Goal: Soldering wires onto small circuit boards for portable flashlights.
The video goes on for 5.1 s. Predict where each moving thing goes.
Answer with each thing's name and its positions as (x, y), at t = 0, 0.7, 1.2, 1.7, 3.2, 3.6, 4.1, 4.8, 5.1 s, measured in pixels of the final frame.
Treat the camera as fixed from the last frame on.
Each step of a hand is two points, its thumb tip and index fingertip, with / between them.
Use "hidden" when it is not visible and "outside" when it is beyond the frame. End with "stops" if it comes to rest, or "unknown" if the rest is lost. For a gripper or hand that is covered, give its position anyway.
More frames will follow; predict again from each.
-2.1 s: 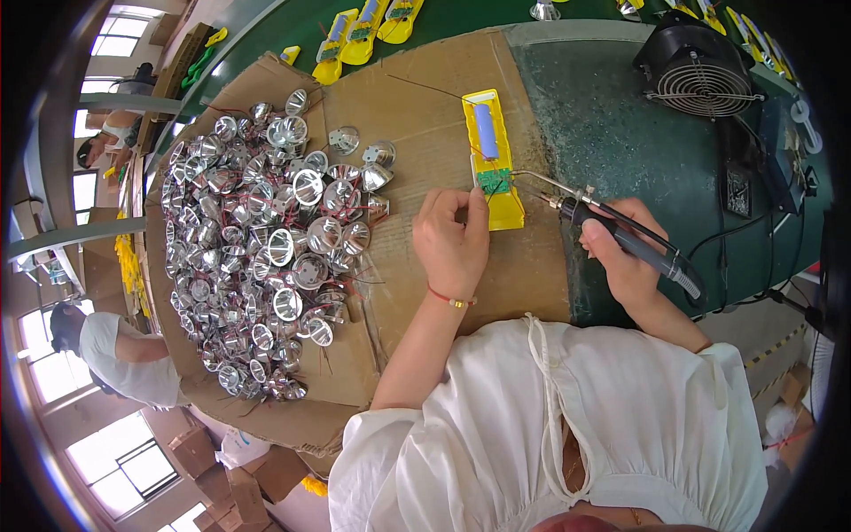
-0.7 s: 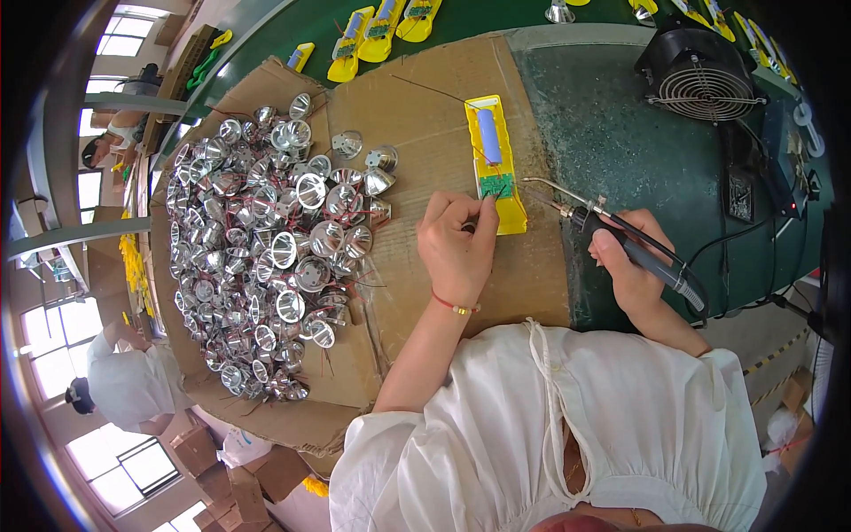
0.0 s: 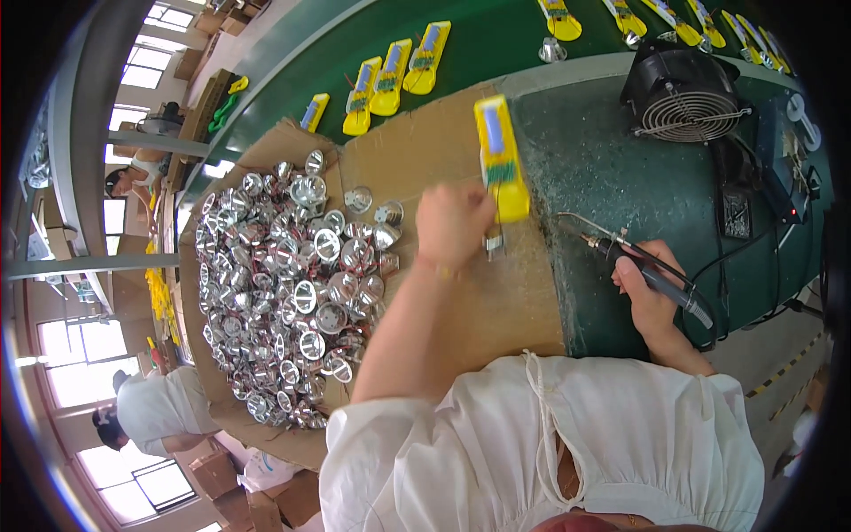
soldering iron with solder feeder: (645, 271) (645, 266) (639, 279) (619, 316) (614, 312) (607, 311) (606, 312) (650, 286) (633, 274)
yellow flashlight shell with circuit board: (501, 158) (551, 33) stops
yellow flashlight shell with circuit board: (427, 57) (478, 207) (493, 246) (493, 246) (493, 246) (493, 246) (493, 246) (487, 142) (501, 66)
yellow flashlight shell with circuit board: (390, 77) (390, 77) (390, 77) (390, 77) (390, 77) (390, 77) (390, 77) (390, 77) (435, 54)
silver reflector cup with wires: (493, 243) (504, 67) stops
silver reflector cup with wires: hidden hidden hidden (456, 339) hidden hidden hidden (475, 222) (472, 87)
left hand: (491, 197)/(488, 203) (506, 262)/(489, 274) (345, 237)/(338, 236) (466, 292)/(464, 286) (486, 279)/(484, 285) (484, 273)/(480, 279) (487, 273)/(482, 283) (478, 176)/(473, 182) (443, 81)/(431, 84)
right hand: (620, 258)/(626, 254) (618, 252)/(623, 245) (613, 265)/(619, 258) (582, 305)/(591, 296) (580, 300)/(589, 290) (568, 298)/(579, 291) (570, 299)/(579, 291) (614, 265)/(621, 265) (604, 264)/(611, 266)

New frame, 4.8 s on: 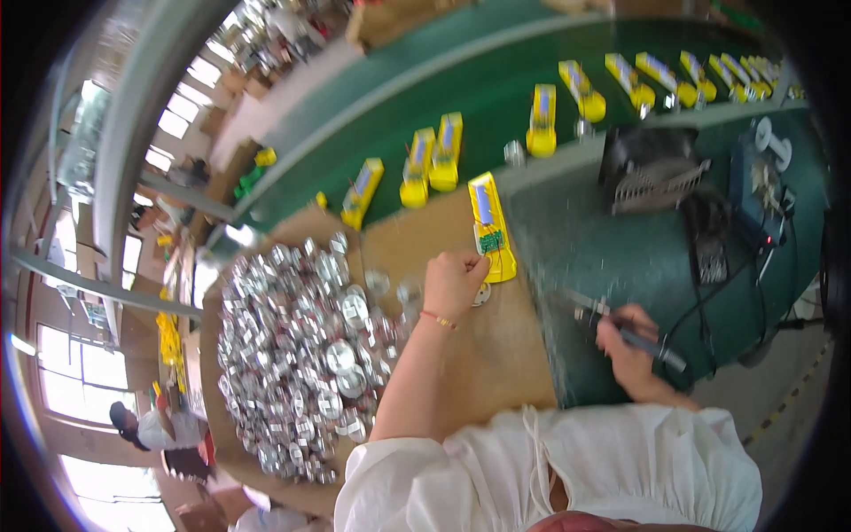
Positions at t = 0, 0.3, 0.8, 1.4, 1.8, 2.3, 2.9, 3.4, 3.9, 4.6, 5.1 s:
soldering iron with solder feeder: (633, 338) (619, 330) (628, 330) (625, 341) (630, 349) (591, 361) (584, 358) (598, 361) (600, 366) (590, 362) (605, 352)
yellow flashlight shell with circuit board: (491, 229) (506, 162) stops
yellow flashlight shell with circuit board: (445, 150) (450, 154) (485, 318) stops
silver reflector cup with wires: (480, 294) (484, 181) stops
silver reflector cup with wires: hidden hidden hidden (452, 353) (457, 371) (471, 392) (470, 388) (467, 392) hidden hidden hidden
left hand: (485, 257)/(481, 263) (457, 174)/(447, 176) (446, 310)/(426, 306) (443, 348)/(432, 367) (456, 336)/(455, 334) (485, 346)/(484, 353) (488, 340)/(484, 348) (487, 341)/(479, 343) (490, 354)/(485, 354) (490, 348)/(487, 349) (490, 345)/(486, 347)
right hand: (600, 324)/(607, 324) (591, 325)/(599, 326) (596, 321)/(602, 320) (599, 330)/(605, 324) (606, 338)/(612, 330) (557, 358)/(567, 349) (550, 354)/(558, 348) (564, 355)/(574, 349) (566, 359)/(574, 353) (557, 357)/(565, 351) (578, 346)/(582, 336)

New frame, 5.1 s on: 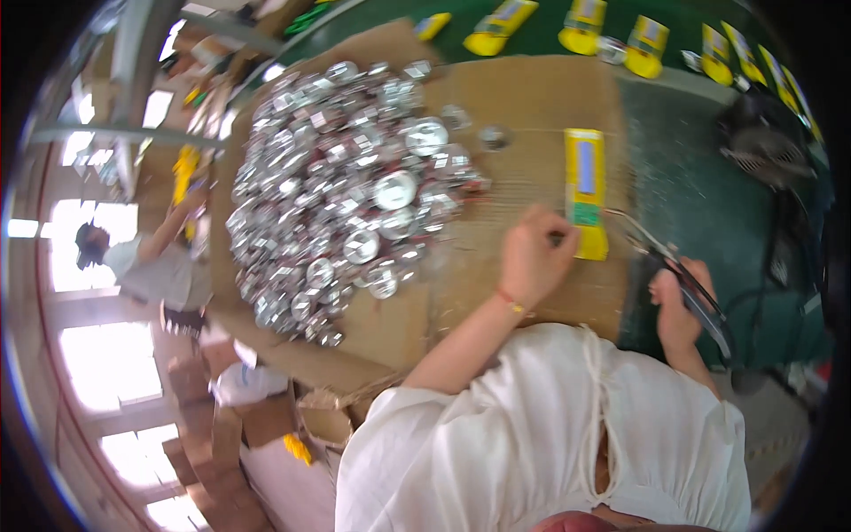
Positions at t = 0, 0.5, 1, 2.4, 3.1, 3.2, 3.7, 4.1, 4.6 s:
soldering iron with solder feeder: (686, 290) (722, 279) (710, 288) (710, 291) (687, 303) (682, 299) (677, 292) (693, 297) (692, 304)
yellow flashlight shell with circuit board: (585, 193) (585, 193) (559, 35) (580, 23) stops
silver reflector cup with wires: hidden (559, 279) (554, 85) (593, 53) stops
silver reflector cup with wires: (493, 137) (493, 137) (493, 137) (519, 141) (557, 263) (563, 263) (567, 264) (565, 265) (557, 252)
left hand: (571, 229)/(566, 230) (578, 222)/(568, 221) (534, 53)/(528, 56) (495, 155)/(495, 147) (567, 229)/(561, 223) (574, 226)/(567, 224) (580, 222)/(571, 224) (579, 223)/(569, 227) (568, 216)/(565, 201)
right hand: (664, 270)/(669, 262) (711, 264)/(712, 257) (690, 260)/(696, 261) (693, 264)/(697, 261) (660, 277)/(667, 271) (653, 274)/(662, 269) (647, 268)/(656, 264) (666, 270)/(674, 267) (664, 275)/(673, 273)

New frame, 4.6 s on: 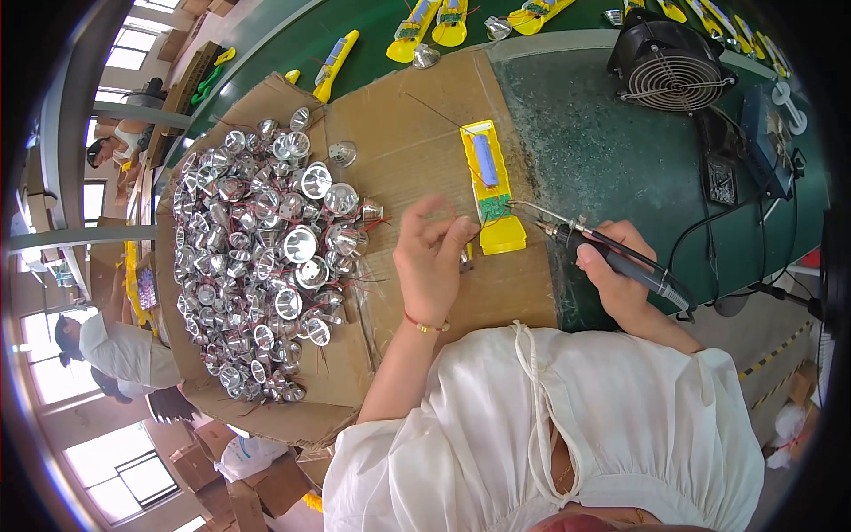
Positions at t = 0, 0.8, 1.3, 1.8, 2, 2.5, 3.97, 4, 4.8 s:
soldering iron with solder feeder: (622, 262) (620, 261) (612, 260) (623, 258) (628, 257) (650, 246) (640, 245) (640, 246) (602, 254)
yellow flashlight shell with circuit board: (492, 188) (492, 188) (492, 188) (492, 188) (492, 188) (492, 188) (494, 56) (496, 69) (490, 177)
silver reflector cup with wires: (465, 258) (482, 275) (481, 274) (481, 273) (481, 273) (480, 275) (477, 107) (477, 103) (466, 264)
left hand: (465, 220)/(459, 206) (492, 229)/(485, 229) (491, 230)/(485, 230) (491, 228)/(484, 230) (488, 229)/(482, 233) (481, 237)/(477, 232) (465, 76)/(458, 75) (464, 92)/(458, 92) (473, 232)/(467, 230)
right hand: (582, 244)/(593, 238) (580, 244)/(588, 238) (572, 248)/(580, 240) (586, 240)/(594, 237) (591, 240)/(598, 233) (620, 227)/(625, 223) (605, 227)/(610, 223) (605, 226)/(610, 223) (563, 245)/(569, 233)

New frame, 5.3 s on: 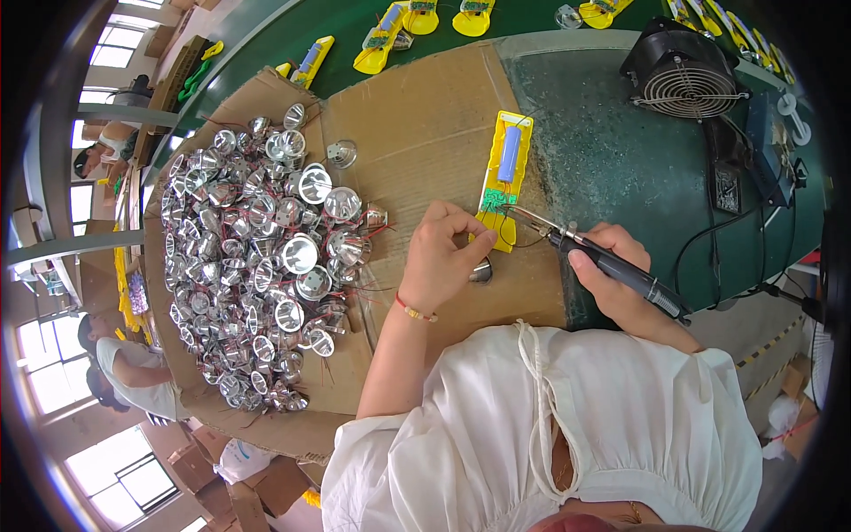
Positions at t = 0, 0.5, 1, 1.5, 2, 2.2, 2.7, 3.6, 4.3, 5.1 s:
soldering iron with solder feeder: (623, 271) (630, 276) (677, 231) (664, 243) (658, 241) (659, 245) (678, 210) (668, 202) (680, 226) (666, 240)
yellow flashlight shell with circuit board: (420, 13) (420, 13) (420, 13) (420, 13) (420, 13) (420, 13) (420, 13) (420, 13) (420, 13) outside
yellow flashlight shell with circuit board: (503, 181) (503, 181) (503, 181) (553, 45) outside stops
yellow flashlight shell with circuit board: (473, 13) (473, 13) (473, 13) (473, 13) (495, 19) (496, 127) (522, 156) (522, 156) (511, 169) (594, 138)
silver reflector cup with wires: (480, 270) (480, 273) (484, 274) (546, 103) (584, 22) stops
left hand: (490, 235)/(484, 231) (488, 235)/(482, 232) (478, 228)/(473, 224) (518, 67)/(511, 73) (496, 53)/(477, 59) (500, 172)/(480, 178) (722, 440)/(722, 425) (710, 413)/(720, 396) (513, 235)/(527, 191) (448, 9)/(440, 4)

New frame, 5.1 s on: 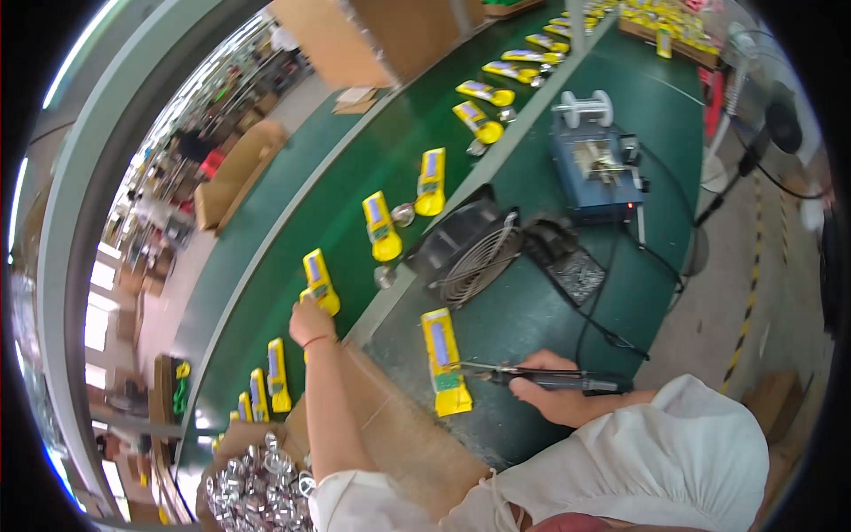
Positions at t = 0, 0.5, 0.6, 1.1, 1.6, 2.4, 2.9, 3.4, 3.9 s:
soldering iron with solder feeder: (552, 380) (557, 383) (558, 380) (531, 430) (507, 444) (509, 444) (507, 448) (524, 426) (539, 397)
yellow flashlight shell with circuit board: (319, 282) (348, 353) (370, 391) (400, 444) (400, 444) (400, 444) (400, 444) (400, 444) (379, 359)
silver reflector cup with wires: hidden hidden hidden (415, 495) (417, 496) (419, 497) (418, 498) (419, 500) (404, 414)
left hand: (319, 303)/(312, 301) (349, 383)/(346, 380) (379, 423)/(374, 418) (409, 471)/(411, 472) (424, 463)/(425, 466) (424, 462)/(426, 467) (423, 461)/(425, 466) (423, 461)/(423, 466) (385, 380)/(387, 381)
right hand: (512, 384)/(517, 372) (514, 387)/(518, 379) (518, 384)/(522, 376) (499, 441)/(499, 428) (476, 452)/(476, 446) (477, 453)/(478, 446) (483, 452)/(479, 440) (488, 427)/(485, 416) (506, 403)/(507, 392)

